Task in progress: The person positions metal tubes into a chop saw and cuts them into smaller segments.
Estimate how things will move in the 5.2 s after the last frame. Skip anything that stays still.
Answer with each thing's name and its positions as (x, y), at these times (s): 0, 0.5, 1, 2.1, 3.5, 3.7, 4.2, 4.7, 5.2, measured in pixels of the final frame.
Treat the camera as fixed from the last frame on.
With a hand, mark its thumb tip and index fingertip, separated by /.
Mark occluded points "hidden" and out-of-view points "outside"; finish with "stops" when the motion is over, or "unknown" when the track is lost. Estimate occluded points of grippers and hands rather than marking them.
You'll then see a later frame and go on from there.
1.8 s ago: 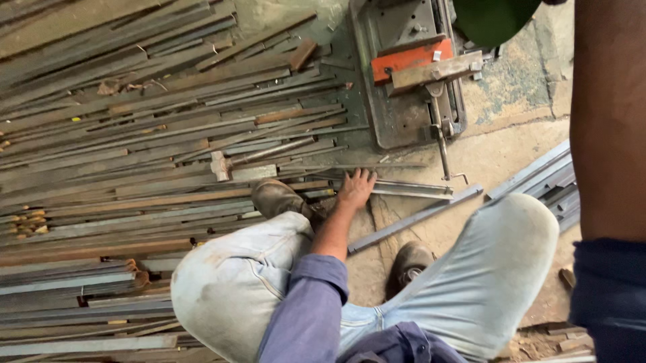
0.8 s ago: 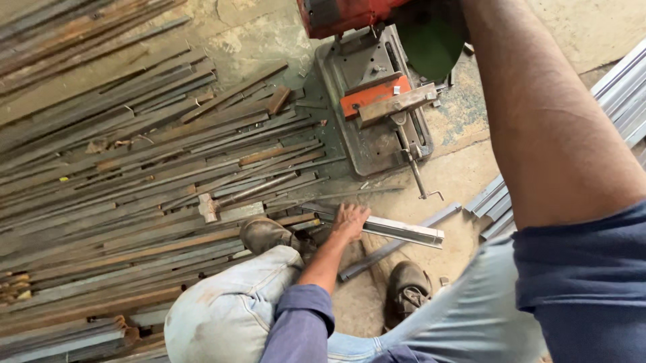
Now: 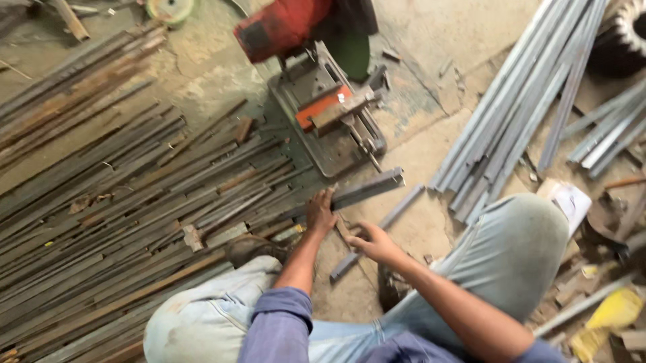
red chop saw: (318, 40) (318, 40) (318, 40) (318, 40) (304, 42) (301, 33) (301, 41) stops
bunch of short steel angle bars: (343, 198) (391, 161) (398, 143) (430, 159) (427, 148) stops
short steel angle bar: (384, 225) (384, 225) (384, 225) (377, 221) (422, 218) (494, 170) (490, 180) (438, 200) (424, 220)
left hand: (337, 211)/(331, 187) (377, 179)/(375, 159) (415, 149)/(401, 143) (365, 238)/(363, 227) (339, 23)/(349, 46) (313, 35)/(322, 60) (324, 47)/(328, 62) (320, 45)/(328, 60) (320, 42)/(323, 50)
right hand: (349, 235)/(348, 231) (384, 190)/(382, 183) (400, 176)/(390, 172) (441, 167)/(448, 160) (415, 206)/(421, 204) (446, 185)/(448, 182) (454, 192)/(452, 194) (423, 205)/(418, 211) (416, 213)/(410, 222)

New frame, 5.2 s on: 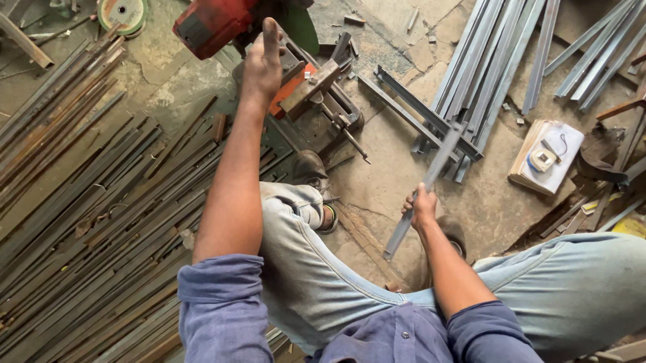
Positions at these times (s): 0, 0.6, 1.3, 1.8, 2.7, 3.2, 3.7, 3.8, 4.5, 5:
red chop saw: (250, 28) (244, 17) (264, 44) (274, 44) (273, 44) (272, 45) (266, 46) (263, 47) (263, 52) (265, 53)
short steel angle bar: (424, 190) (382, 153) (352, 138) (358, 136) (356, 138) stops
left hand: (268, 28)/(282, 35) outside outside outside outside outside outside outside (270, 2)/outside (273, 6)/outside
right hand: (418, 184)/(413, 194) (384, 150)/(383, 163) (361, 159)/(367, 152) (364, 154)/(367, 143) (361, 155)/(365, 146) (359, 154)/(362, 143) (356, 156)/(361, 143) (356, 156)/(359, 144) stops

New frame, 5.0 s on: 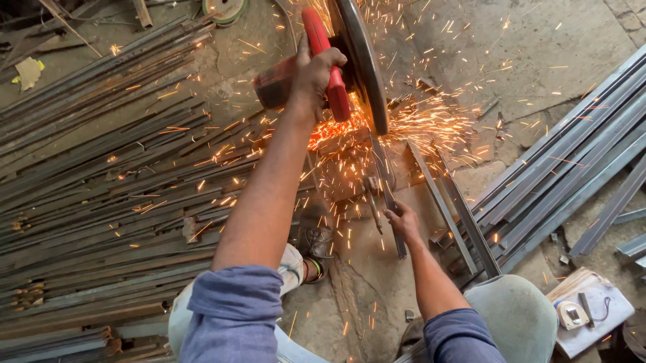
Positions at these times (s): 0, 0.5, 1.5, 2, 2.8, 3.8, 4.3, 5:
red chop saw: (338, 76) (339, 68) (346, 51) (335, 61) (332, 69) (351, 73) stops
short steel angle bar: (389, 195) (418, 193) (480, 117) (513, 128) (397, 200) stops
left hand: (340, 58)/(311, 28) (340, 36)/(305, 13) (323, 29)/(325, 12) (319, 37)/(313, 21) (329, 40)/(316, 13) (351, 42)/(314, 16) (356, 42)/(316, 17) (354, 46)/(315, 25)
right hand: (384, 211)/(390, 204) (415, 203)/(428, 192) (475, 132)/(473, 114) (512, 138)/(494, 135) (394, 196)/(397, 190) (392, 210)/(391, 203) (394, 206)/(391, 201) (398, 197)/(391, 205)

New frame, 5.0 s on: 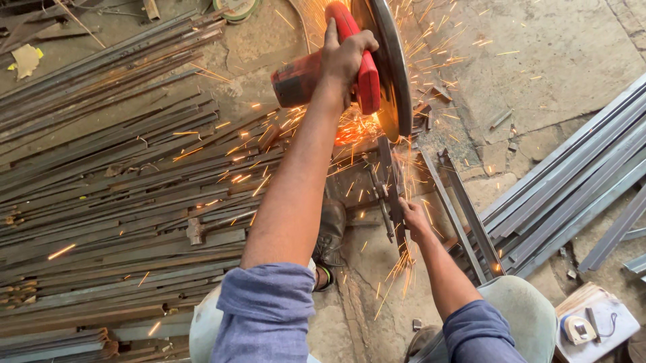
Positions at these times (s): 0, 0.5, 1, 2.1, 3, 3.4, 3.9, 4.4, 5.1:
red chop saw: (365, 71) (363, 72) (365, 73) (362, 69) (353, 56) (353, 55) (351, 57) (356, 53) (357, 57)
short steel angle bar: (395, 199) (394, 199) (395, 199) (395, 197) (420, 203) (415, 203) (476, 167) (548, 123) (548, 123)
left hand: (370, 42)/(329, 19) (369, 46)/(329, 23) (369, 51)/(330, 27) (368, 43)/(329, 16) (355, 20)/outside (352, 22)/outside (348, 21)/outside (352, 19)/outside (359, 23)/outside
right hand: (399, 197)/(392, 205) (397, 199)/(394, 199) (396, 195)/(391, 202) (399, 193)/(392, 199) (417, 196)/(420, 193) (417, 196)/(406, 202) (466, 164)/(465, 164) (486, 195)/(498, 191) (466, 207)/(481, 208)

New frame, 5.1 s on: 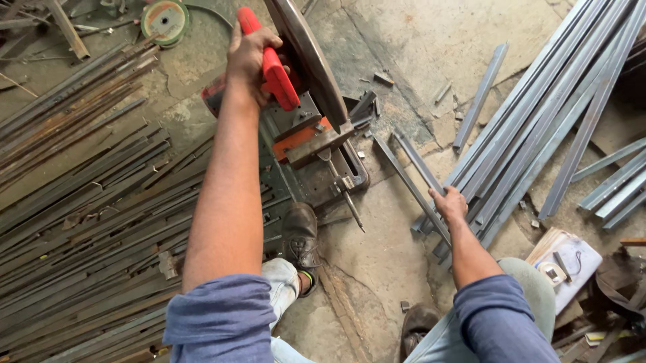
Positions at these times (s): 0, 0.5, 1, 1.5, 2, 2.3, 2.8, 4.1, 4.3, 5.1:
red chop saw: (283, 71) (289, 71) (295, 76) (297, 76) (298, 78) (297, 78) (299, 80) (300, 82) (300, 83) (295, 80)
short steel angle bar: (434, 186) (401, 188) (370, 194) (366, 192) (364, 192) (365, 193) (367, 195) (367, 194) (368, 194) (374, 189)
left hand: (273, 40)/(251, 14) (280, 39)/(248, 19) (288, 47)/(250, 28) (292, 50)/(254, 31) (295, 57)/(257, 38) (294, 56)/(256, 38) (298, 62)/(260, 42) (301, 69)/(264, 49) (302, 71)/(264, 49) (294, 61)/(255, 39)
right hand: (429, 190)/(445, 188) (393, 197)/(406, 186) (370, 203)/(371, 189) (370, 190)/(363, 191) (370, 190)/(362, 194) (369, 189)/(361, 194) (368, 187)/(362, 194) (366, 184)/(361, 189) (368, 186)/(361, 191) (376, 188)/(377, 191)

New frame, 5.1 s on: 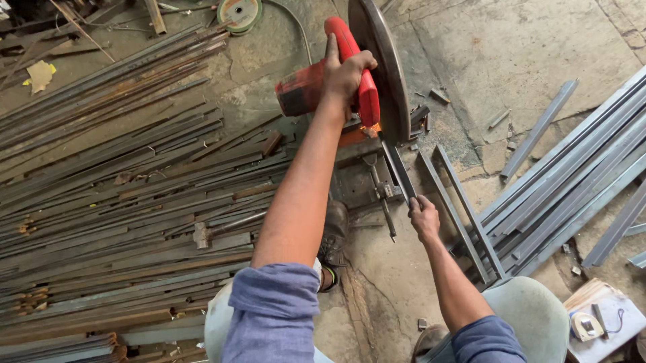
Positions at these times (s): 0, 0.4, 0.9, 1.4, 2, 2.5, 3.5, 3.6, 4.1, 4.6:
short steel angle bar: (411, 200) (414, 209) (433, 211) (437, 194) (513, 187) (414, 209) (403, 201) stops
right hand: (411, 199)/(411, 203) (411, 204)/(415, 202) (433, 206)/(429, 218) (432, 188)/(438, 193) (509, 183)/(515, 175) (410, 207)/(409, 207) (396, 201)/(399, 194) stops

